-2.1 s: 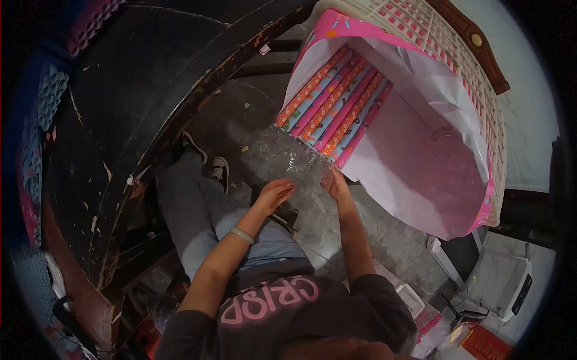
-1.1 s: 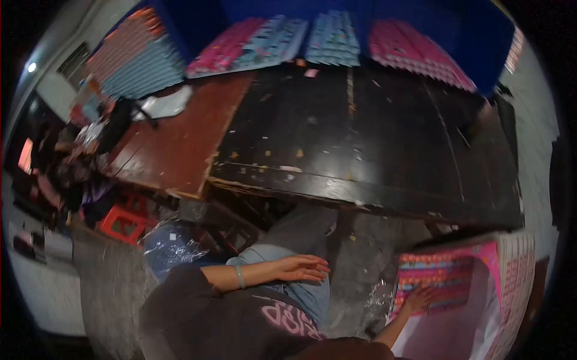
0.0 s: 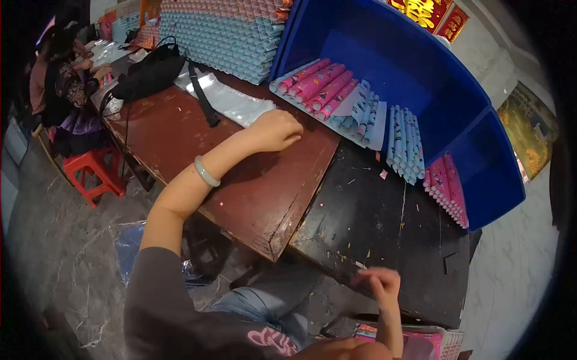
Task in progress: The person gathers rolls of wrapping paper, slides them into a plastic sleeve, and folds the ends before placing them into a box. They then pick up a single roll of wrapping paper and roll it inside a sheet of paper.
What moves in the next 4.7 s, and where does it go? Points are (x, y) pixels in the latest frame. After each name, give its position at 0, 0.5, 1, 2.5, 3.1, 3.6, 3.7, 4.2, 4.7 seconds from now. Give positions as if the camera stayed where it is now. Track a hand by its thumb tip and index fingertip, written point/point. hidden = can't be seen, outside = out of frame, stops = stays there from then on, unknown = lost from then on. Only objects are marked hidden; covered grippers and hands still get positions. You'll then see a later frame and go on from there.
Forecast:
light blue patterned wrapping paper roll: (371, 119) (371, 119) (371, 119) (373, 121) (381, 160) (335, 226) (326, 230) (318, 238) (322, 228)
left hand: (297, 141)/(297, 134) (287, 138)/(285, 135) (289, 142)/(285, 141) (290, 145)/(289, 143) (295, 147)/(295, 144) (322, 194)/(337, 183) (312, 210)/(321, 201) (297, 231)/(312, 223) (298, 222)/(310, 211)
right hand: (366, 274)/(357, 269) (318, 114)/(334, 110) (323, 113)/(333, 104) (369, 145)/(378, 130) (394, 207)/(399, 184) (386, 277)/(378, 261) (380, 281)/(370, 269) (376, 284)/(368, 270) (397, 276)/(390, 261)

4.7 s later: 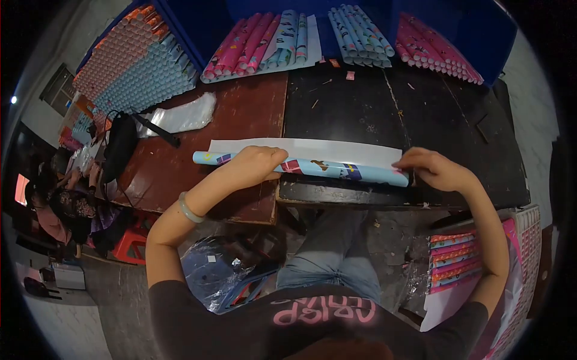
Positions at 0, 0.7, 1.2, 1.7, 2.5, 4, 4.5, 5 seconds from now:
light blue patterned wrapping paper roll: (300, 167) (274, 151) (278, 148) (297, 150) (301, 154) (326, 137) (318, 140) (317, 140)
left hand: (277, 175)/(278, 159) (275, 157)/(276, 147) (286, 156)/(287, 144) (300, 159)/(305, 143) (306, 162)/(304, 139) (296, 140)/(310, 124) (296, 146)/(307, 127) (295, 146)/(306, 129)
right hand: (414, 175)/(394, 163) (363, 178)/(367, 160) (354, 168)/(357, 151) (348, 159)/(347, 146) (348, 156)/(346, 134) (323, 146)/(319, 134) stops

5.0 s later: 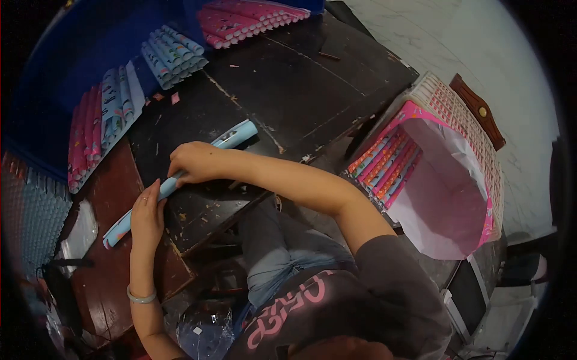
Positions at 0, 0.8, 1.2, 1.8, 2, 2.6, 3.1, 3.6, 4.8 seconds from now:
light blue patterned wrapping paper roll: (173, 181) (152, 205) (154, 203) (156, 200) (157, 201) (157, 202) (157, 202) (163, 198) (164, 198)
pink patterned wrapping paper roll: (96, 124) (96, 124) (92, 123) (98, 114) (102, 111) (103, 101) (143, 134) (163, 179) (161, 181)
left hand: (161, 201)/(157, 180) (171, 202)/(162, 189) (167, 204)/(162, 188) (169, 202)/(162, 188) (171, 202)/(162, 187) (171, 201)/(162, 191) (171, 203)/(159, 192) (170, 204)/(160, 190) (173, 205)/(165, 187)
right hand: (180, 188)/(173, 178) (99, 151)/(96, 140) (96, 155)/(91, 140) (103, 131)/(102, 122) (108, 123)/(102, 112) (130, 105)/(115, 98) (226, 110)/(210, 122) (242, 124)/(231, 138) (189, 162)/(179, 160)

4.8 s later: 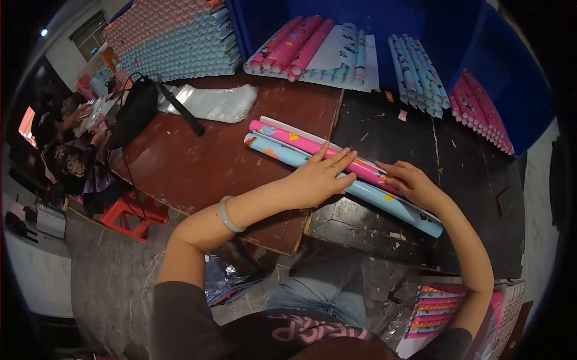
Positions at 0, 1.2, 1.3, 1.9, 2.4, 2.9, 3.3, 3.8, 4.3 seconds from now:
light blue patterned wrapping paper roll: (341, 181) (338, 177) (339, 177) (335, 175) (338, 176) (359, 186) (358, 185) (356, 185) (353, 185)
pink patterned wrapping paper roll: (343, 160) (339, 160) (340, 159) (334, 158) (339, 161) (371, 177) (373, 176) (368, 174) (361, 173)
left hand: (341, 193)/(351, 175) (342, 190)/(349, 173) (342, 190)/(347, 173) (342, 191)/(346, 173) (342, 190)/(348, 170) (336, 183)/(353, 170) (329, 179)/(349, 165) (327, 182)/(346, 148) (303, 175)/(308, 142)
right hand: (387, 183)/(379, 171) (377, 182)/(371, 165) (378, 182)/(371, 166) (371, 181)/(365, 167) (369, 178)/(366, 166) (363, 178)/(362, 168) (350, 179)/(358, 169) (347, 184)/(352, 173) (355, 179)/(362, 176)

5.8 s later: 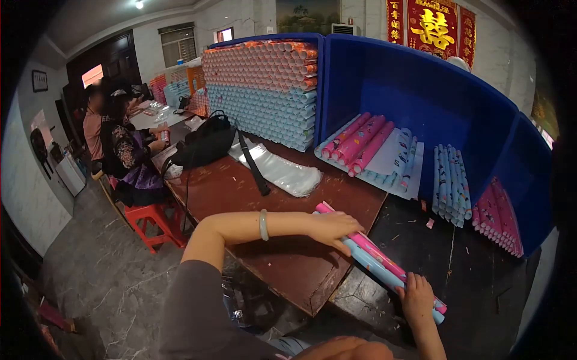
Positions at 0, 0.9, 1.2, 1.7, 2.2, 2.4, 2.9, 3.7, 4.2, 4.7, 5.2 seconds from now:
light blue patterned wrapping paper roll: (374, 265) (373, 264) (372, 266) (373, 266) (376, 267) (376, 267) (377, 268) (382, 272) (388, 275) (388, 275) (384, 270)
pink patterned wrapping paper roll: (379, 255) (378, 253) (377, 254) (378, 255) (381, 256) (381, 257) (382, 258) (389, 262) (395, 268) (395, 267) (391, 263)
orange patterned wrapping paper roll: hidden (294, 46) (293, 46) (280, 45) (283, 45) (286, 44) (278, 45) (242, 220) (328, 305) (370, 300) (374, 277)
left hand: (350, 251)/(360, 225) (290, 51)/(288, 49) (287, 48)/(282, 46) (272, 47)/(265, 50) (272, 45)/(264, 43) (282, 54)/(275, 42) (268, 48)/(262, 46) (205, 259)/(211, 264) (322, 330)/(324, 334) (391, 322)/(387, 326) (404, 310)/(392, 318)
right hand: (396, 290)/(410, 274) (391, 292)/(408, 274) (392, 293)/(408, 275) (392, 292)/(407, 275) (393, 291)/(407, 277) (391, 290)/(407, 277) (392, 291)/(407, 278) (393, 283)/(406, 274) stops

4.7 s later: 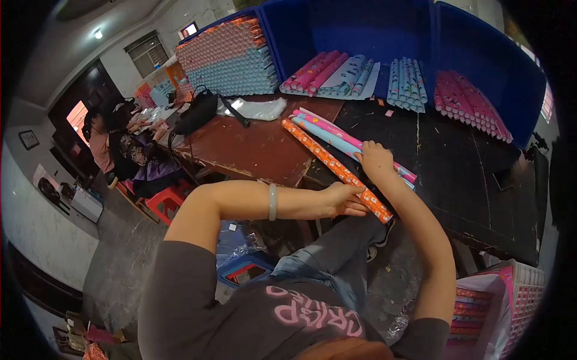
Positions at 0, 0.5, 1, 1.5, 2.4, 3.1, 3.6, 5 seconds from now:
light blue patterned wrapping paper roll: (352, 151) (347, 148) (349, 149) (343, 145) (336, 140) (335, 140) (337, 140) (340, 137)
pink patterned wrapping paper roll: (355, 143) (351, 140) (352, 141) (347, 138) (338, 133) (338, 132) stops
orange patterned wrapping paper roll: (335, 166) (338, 153) (341, 156) (336, 152) (330, 150) (330, 150) (333, 149) (338, 144)
left hand: (363, 185)/(365, 194) (374, 175)/(370, 189) (311, 146)/(320, 134) (316, 147)/(314, 138) (310, 148)/(311, 132) (310, 150)/(313, 131) (314, 147)/(315, 128) (298, 136)/(303, 117)
right hand: (354, 155)/(365, 148) (356, 156)/(366, 147) (355, 157)/(368, 149) (357, 155)/(368, 148) (357, 158)/(367, 146) (359, 158)/(368, 146) (358, 156)/(367, 145) (311, 142)/(324, 123)

